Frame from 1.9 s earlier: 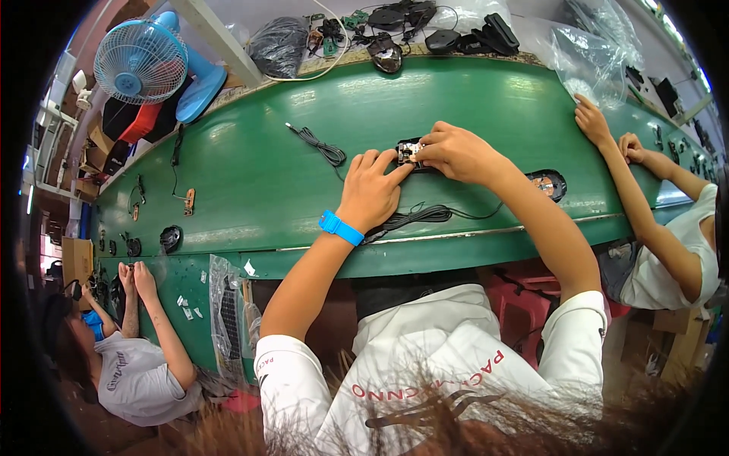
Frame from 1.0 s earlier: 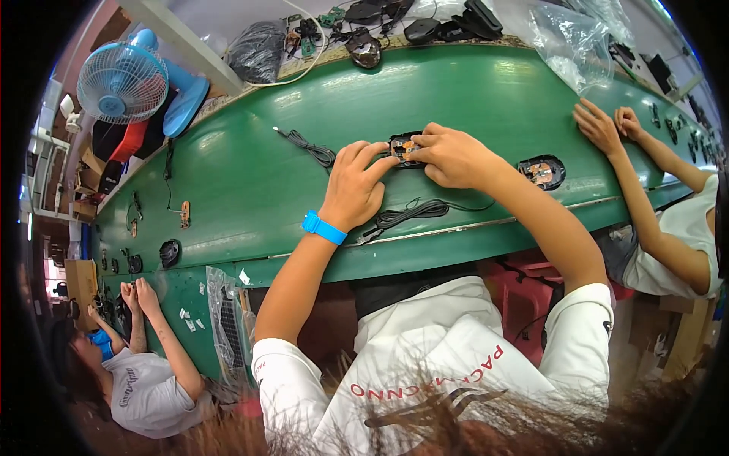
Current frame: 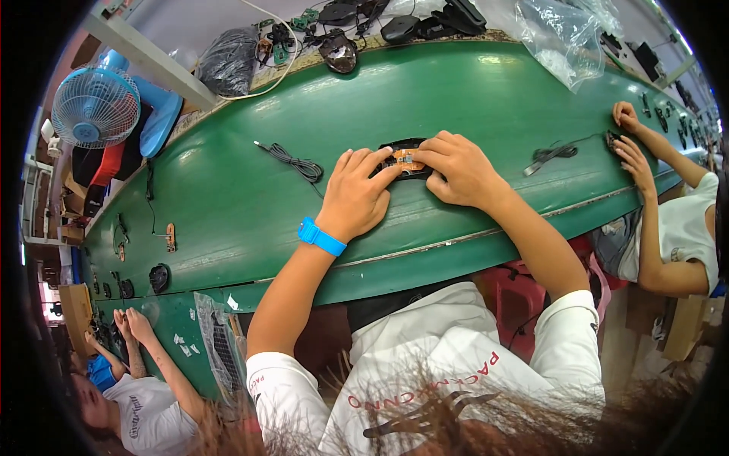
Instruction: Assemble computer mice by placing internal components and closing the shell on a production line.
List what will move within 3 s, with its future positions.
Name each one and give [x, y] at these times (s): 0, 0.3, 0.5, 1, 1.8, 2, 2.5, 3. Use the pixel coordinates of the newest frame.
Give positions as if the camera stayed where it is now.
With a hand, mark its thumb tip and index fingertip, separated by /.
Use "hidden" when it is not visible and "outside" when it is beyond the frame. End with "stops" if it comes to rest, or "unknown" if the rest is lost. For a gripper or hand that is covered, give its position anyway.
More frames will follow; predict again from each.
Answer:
orange mouse circuit board with black cable: [407, 161] [410, 161] [414, 161] [418, 165] [426, 166] [426, 166] [429, 162] [430, 160]
black mouse bottom shell: [407, 160] [410, 159] [415, 160] [418, 161] [426, 161] [426, 161] [430, 159] [431, 157]
left hand: [382, 188]/[399, 169] [386, 187]/[402, 167] [389, 183]/[405, 166] [394, 187]/[411, 168] [395, 188]/[412, 171] [402, 185]/[414, 171] [409, 181]/[420, 169] [412, 180]/[425, 166]
right hand: [436, 174]/[417, 159] [441, 172]/[421, 156] [446, 173]/[426, 157] [445, 174]/[425, 156] [462, 179]/[442, 168] [462, 177]/[443, 165] [462, 174]/[447, 163] [456, 180]/[440, 168]

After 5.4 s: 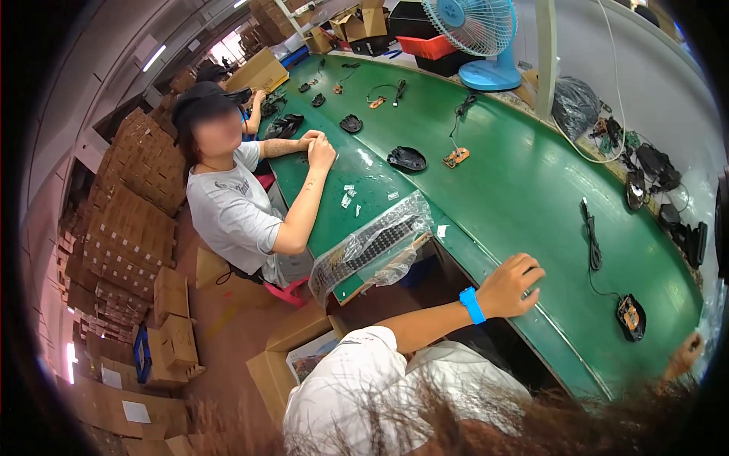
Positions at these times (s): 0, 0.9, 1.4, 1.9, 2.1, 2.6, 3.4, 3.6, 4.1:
black mouse bottom shell: [407, 160] [407, 158] [511, 213] [534, 243] [541, 247] [558, 251] stops
small clear plastic sensor lens: hidden hidden hidden [648, 311] [648, 311] [653, 324] [622, 297] [611, 288] [571, 259]
left hand: [534, 290]/[541, 274] [401, 170]/[404, 163] [497, 224]/[498, 217] [522, 254]/[536, 226] [525, 255]/[539, 223] [540, 265]/[559, 226] [541, 265]/[555, 243] [541, 265]/[555, 243] [542, 267]/[555, 249]
right hand: [696, 335]/[699, 335] [675, 320]/[678, 315] [677, 324]/[680, 319] [668, 323]/[672, 314] [650, 314]/[654, 305] [657, 328]/[658, 323] [559, 263]/[557, 260] [560, 261]/[559, 257] [569, 258]/[568, 253]

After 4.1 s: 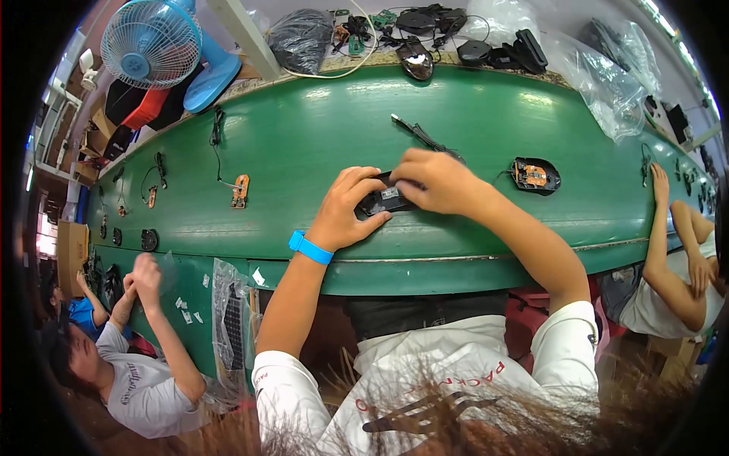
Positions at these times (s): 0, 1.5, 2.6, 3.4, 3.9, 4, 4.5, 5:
black mouse bottom shell: [385, 196] [403, 195] stops
orange mouse circuit board with black cable: [240, 192] [272, 167] [397, 257] [411, 202] [411, 169] [410, 169] [400, 166] [408, 191]
left hand: [386, 215]/[383, 189] [263, 180]/[266, 174] [380, 260]/[391, 248] [354, 236]/[353, 232] [364, 194]/[366, 189] [363, 195]/[366, 189] [365, 197]/[366, 192] [361, 197]/[368, 181]
right hand: [405, 184]/[399, 180] [441, 176]/[438, 163] [418, 255]/[416, 245] [424, 228]/[421, 218] [422, 189]/[421, 176] [421, 189]/[419, 175] [409, 186]/[409, 173] [418, 207]/[415, 193]

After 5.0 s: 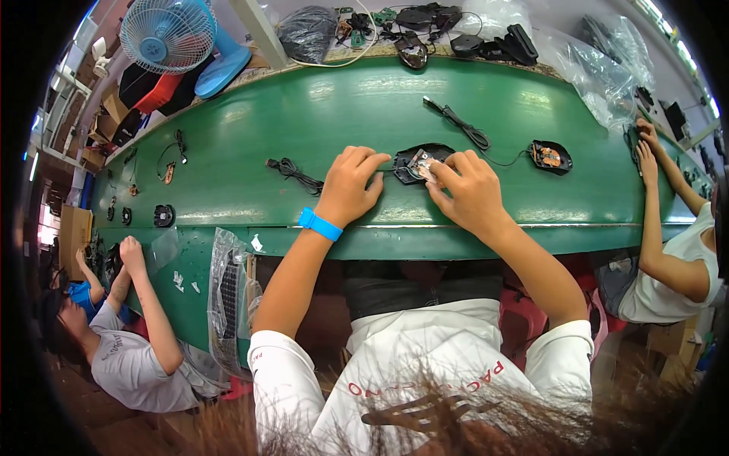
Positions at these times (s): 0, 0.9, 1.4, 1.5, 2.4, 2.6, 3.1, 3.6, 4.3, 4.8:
black mouse bottom shell: [423, 164] [423, 160] [426, 161] [427, 160] [439, 169] [439, 168] [440, 168] [441, 170] stops
orange mouse circuit board with black cable: [425, 166] [432, 152] [433, 157] [434, 157] [442, 163] [433, 167] [435, 170] [437, 173] [436, 183] [438, 183]
left hand: [379, 173]/[386, 157] [404, 195]/[416, 167] [410, 197]/[419, 167] [412, 196]/[420, 167] [415, 200]/[430, 173] [415, 201]/[430, 174] [402, 203]/[423, 180] [401, 203]/[423, 182] [408, 196]/[431, 181] [408, 196]/[432, 182]
right hand: [435, 182]/[433, 167] [443, 159]/[440, 148] [444, 166]/[443, 153] [445, 167]/[444, 154] [452, 174]/[451, 163] [448, 174]/[440, 164] [452, 179]/[437, 172] [461, 187]/[441, 174] [468, 193]/[455, 179] [469, 194]/[456, 179]

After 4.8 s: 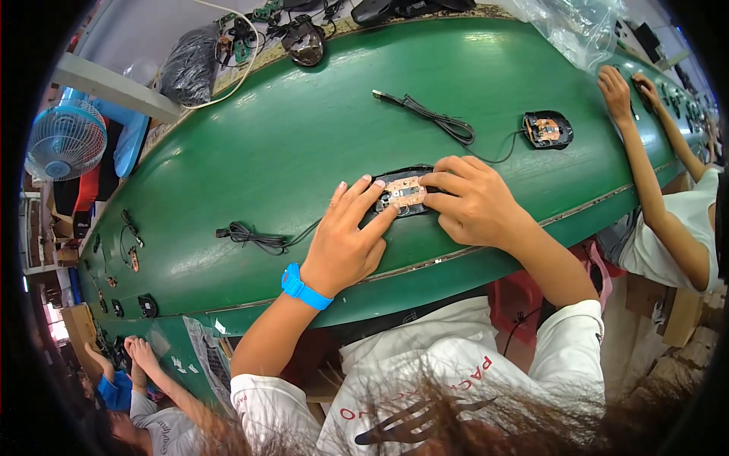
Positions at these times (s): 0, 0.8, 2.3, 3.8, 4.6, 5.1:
black mouse bottom shell: [406, 190] [411, 188] [423, 182] [455, 179] stops
orange mouse circuit board with black cable: [406, 192] [411, 189] [423, 182] [448, 180] stops
clear plastic bag of small parts: [572, 30] [572, 30] [572, 30] [572, 30] [546, 10] [519, 3]
left hand: [370, 233]/[395, 209] [375, 227]/[399, 202] [387, 213]/[409, 191] [277, 385]/[281, 379] [287, 280]/[288, 285] [291, 276]/[292, 282]
right hand: [446, 209]/[425, 197] [444, 187]/[427, 176] [458, 174]/[452, 175] [475, 122]/[469, 117] [530, 53]/[534, 42] [461, 10]/outside

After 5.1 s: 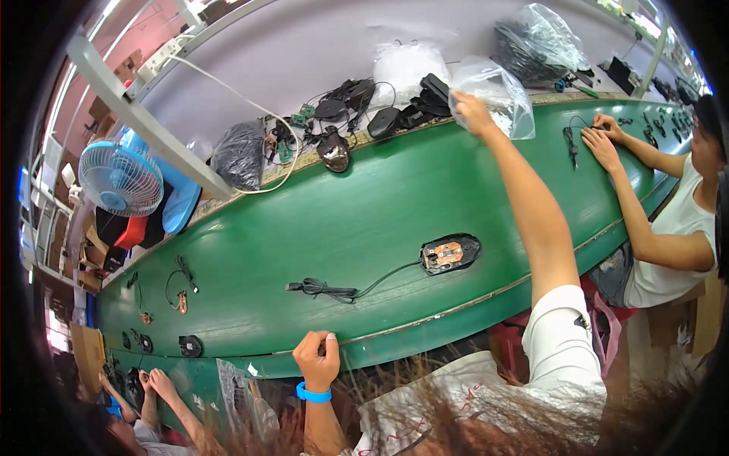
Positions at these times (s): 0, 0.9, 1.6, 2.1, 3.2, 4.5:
clear plastic bag of small parts: [493, 99] [490, 97] [495, 98] [495, 98] [491, 99] [471, 87]
left hand: [328, 333]/[328, 338] [343, 322]/[341, 326] [312, 326]/[311, 324] [258, 356]/[257, 354] [293, 350]/[294, 348] [293, 353]/[295, 353]
right hand: [453, 109]/[449, 98] [487, 101]/[489, 96] [479, 144]/[475, 135] [482, 150]/[478, 137] [490, 116]/[491, 113] [506, 177]/[501, 160]

